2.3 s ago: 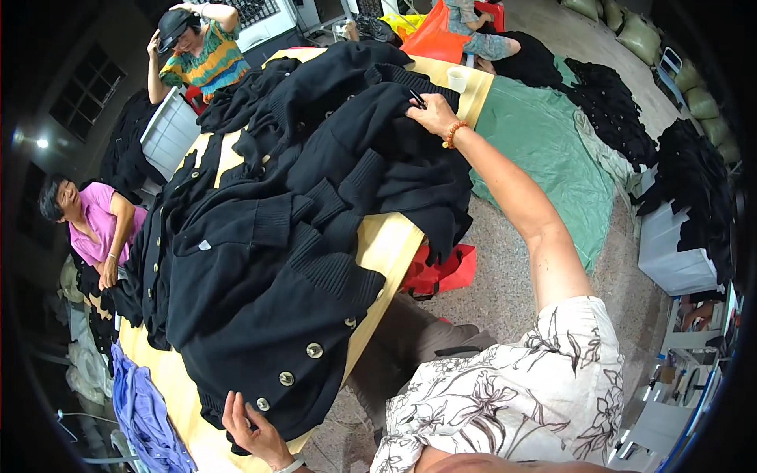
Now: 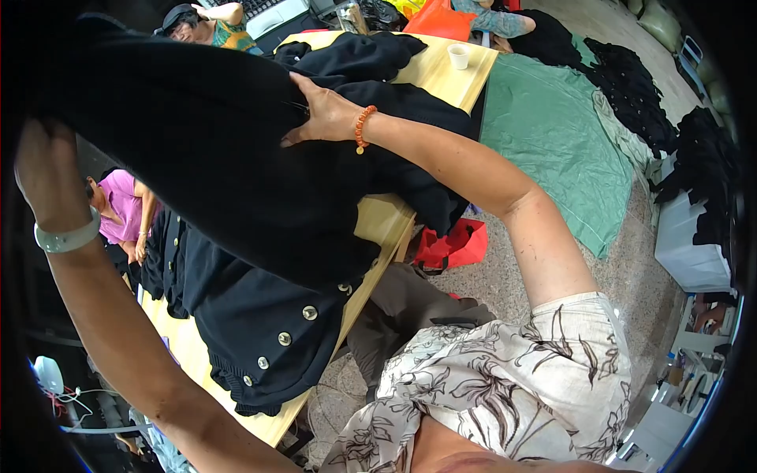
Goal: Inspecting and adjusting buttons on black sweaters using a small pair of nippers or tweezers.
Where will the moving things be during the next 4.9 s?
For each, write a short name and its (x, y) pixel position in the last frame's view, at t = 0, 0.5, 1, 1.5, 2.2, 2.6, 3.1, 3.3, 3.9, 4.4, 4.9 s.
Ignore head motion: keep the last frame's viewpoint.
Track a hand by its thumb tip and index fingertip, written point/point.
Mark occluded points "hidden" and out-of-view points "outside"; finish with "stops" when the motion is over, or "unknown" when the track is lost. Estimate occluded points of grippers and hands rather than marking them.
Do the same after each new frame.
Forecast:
black buttoned cardigan: (225, 148) (230, 109) (204, 201) (300, 274) (307, 285) (312, 300) (319, 299) (318, 303) (308, 302) stops
small thread nippers: (302, 109) (298, 159) (297, 218) (300, 282) (334, 249) (299, 253) (318, 177) (326, 165) (241, 198) (252, 223) (295, 181)
right hand: (283, 146)/(295, 77) outside (166, 27)/outside (297, 274)/(278, 264) (330, 272)/(316, 255) (298, 261)/(285, 254) (312, 198)/(321, 184) (308, 177)/(316, 170) (242, 211)/(239, 203) (259, 230)/(238, 228) (294, 174)/(276, 180)

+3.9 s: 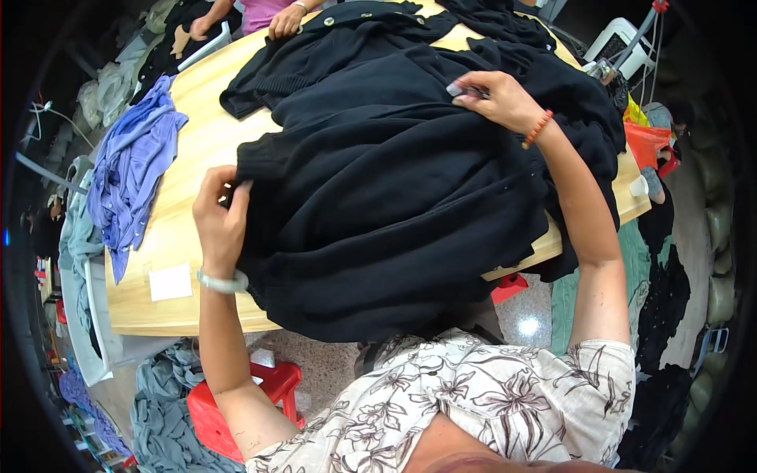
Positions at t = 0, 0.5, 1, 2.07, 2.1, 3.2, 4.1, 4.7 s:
small thread nippers: (471, 91) (472, 124) (557, 153) (554, 251) (553, 251) (446, 256) (497, 260) (401, 284)
left hand: (247, 187)/(244, 178) (341, 266)/(337, 231) (307, 298)/(316, 291) (456, 235)/(429, 229) (455, 235)/(428, 230) (423, 250)/(418, 251) (416, 327)/(405, 328) (329, 314)/(315, 308)
right hand: (461, 102)/(459, 91) (467, 135)/(453, 111) (553, 145)/(555, 138) (539, 251)/(548, 235) (539, 253)/(548, 237) (454, 270)/(466, 254) (478, 267)/(491, 247) (412, 280)/(385, 247)

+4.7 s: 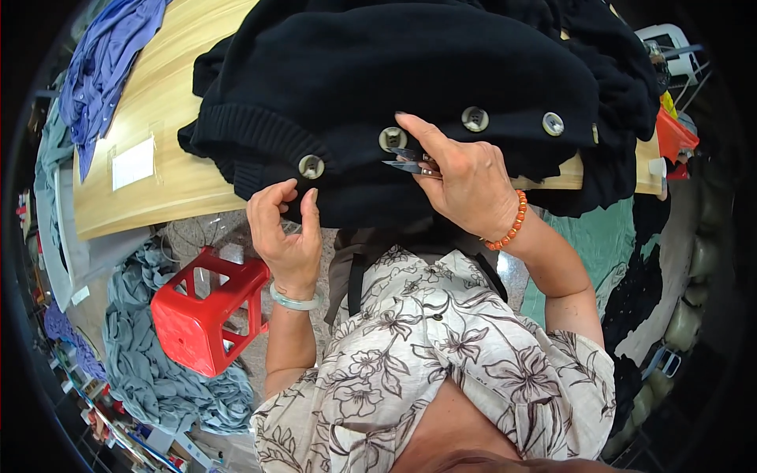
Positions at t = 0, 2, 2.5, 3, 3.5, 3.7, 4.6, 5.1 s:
small thread nippers: (413, 163) (438, 168) (437, 168) (425, 183) (346, 187) (341, 186) (465, 182) (473, 191)
left hand: (311, 193)/(295, 182) (340, 153)/(305, 161) (327, 163)/(313, 156) (316, 173)/(315, 173) (315, 180)/(314, 176) (318, 180)/(314, 178) (375, 218)/(358, 220) (397, 155)/(385, 135)
right hand: (425, 164)/(402, 111) (430, 165)/(428, 155) (433, 170)/(426, 154) (408, 198)/(412, 163) (357, 205)/(367, 188) (351, 202)/(365, 190) (440, 181)/(450, 170) (452, 188)/(462, 178)

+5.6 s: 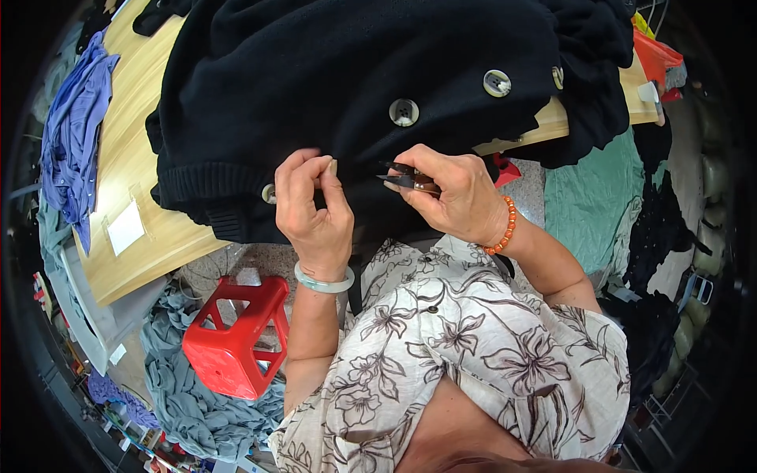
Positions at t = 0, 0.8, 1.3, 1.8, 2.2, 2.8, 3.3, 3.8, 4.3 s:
black buttoned cardigan: (343, 118) (340, 120) (337, 121) (334, 122) (334, 123) (335, 121) (334, 123) stops
small thread nippers: (409, 179) (345, 169) (396, 165) (379, 151) (376, 140) (377, 131) (369, 138) (409, 156) (415, 169)
left hand: (328, 165)/(325, 158) (336, 174)/(328, 172) (345, 206)/(331, 202) (328, 176)/(309, 145) (339, 171)/(338, 156) (341, 208)/(340, 205) (315, 174)/(348, 165) (300, 200)/(329, 197) (295, 202)/(327, 195)
right hand: (400, 187)/(405, 168) (357, 183)/(371, 171) (371, 179)/(382, 149) (360, 163)/(364, 158) (360, 159)/(364, 157) (354, 149)/(357, 155) (352, 156)/(354, 167) (383, 171)/(393, 168) (381, 184)/(376, 137)

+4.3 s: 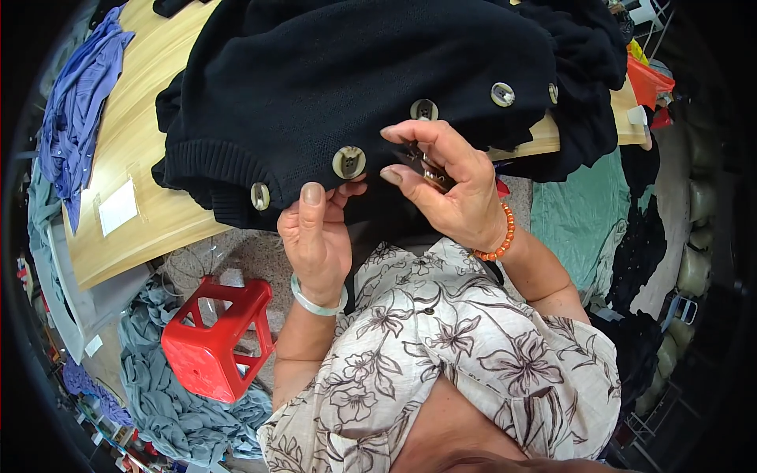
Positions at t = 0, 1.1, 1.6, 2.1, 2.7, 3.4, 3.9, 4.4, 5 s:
black buttoned cardigan: (349, 112) (344, 115) (340, 116) (323, 116) (351, 111) (378, 108) (387, 101) stops
small thread nippers: (423, 164) (409, 121) (407, 172) (390, 156) (393, 166) (448, 123) (448, 118) (451, 120) (441, 178)
left hand: (305, 186)/(337, 183) (314, 182)/(342, 189) (296, 179)/(334, 176) (291, 194)/(290, 185) (278, 198)/(281, 194) (390, 157)/(393, 122) (407, 145)/(423, 117) (400, 145)/(408, 134) (387, 163)/(386, 156)
right hand: (390, 177)/(390, 132) (387, 133)/(382, 133) (373, 179)/(371, 131) (370, 167)/(366, 134) (386, 168)/(375, 135) (427, 127)/(428, 121) (430, 132)/(421, 128) (429, 131)/(419, 124) (433, 190)/(424, 181)

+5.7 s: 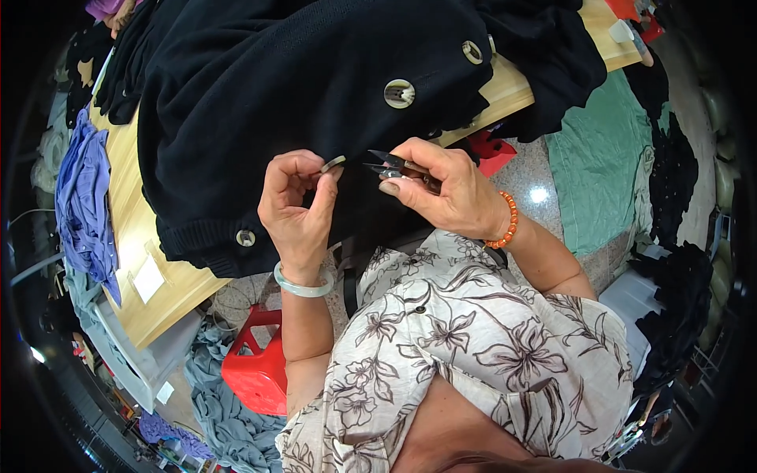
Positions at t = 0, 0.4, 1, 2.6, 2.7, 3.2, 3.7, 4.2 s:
black buttoned cardigan: (307, 128) (306, 128) (299, 127) (340, 85) (337, 85) (315, 120) stops
small thread nippers: (402, 169) (397, 168) (341, 170) (308, 167) (305, 169) (364, 169) (354, 172) (347, 173)
left hand: (335, 171)/(317, 161) (316, 174)/(306, 162) (305, 175)/(302, 159) (318, 174)/(307, 165) (315, 171)/(304, 162) (326, 171)/(323, 167) (332, 173)/(329, 172) (337, 176)/(333, 174)
right hand: (388, 188)/(392, 176) (383, 185)/(390, 170) (352, 170)/(318, 136) (327, 180)/(345, 160) (323, 180)/(342, 159) (366, 190)/(374, 164) (364, 184)/(377, 167) (356, 186)/(369, 171)

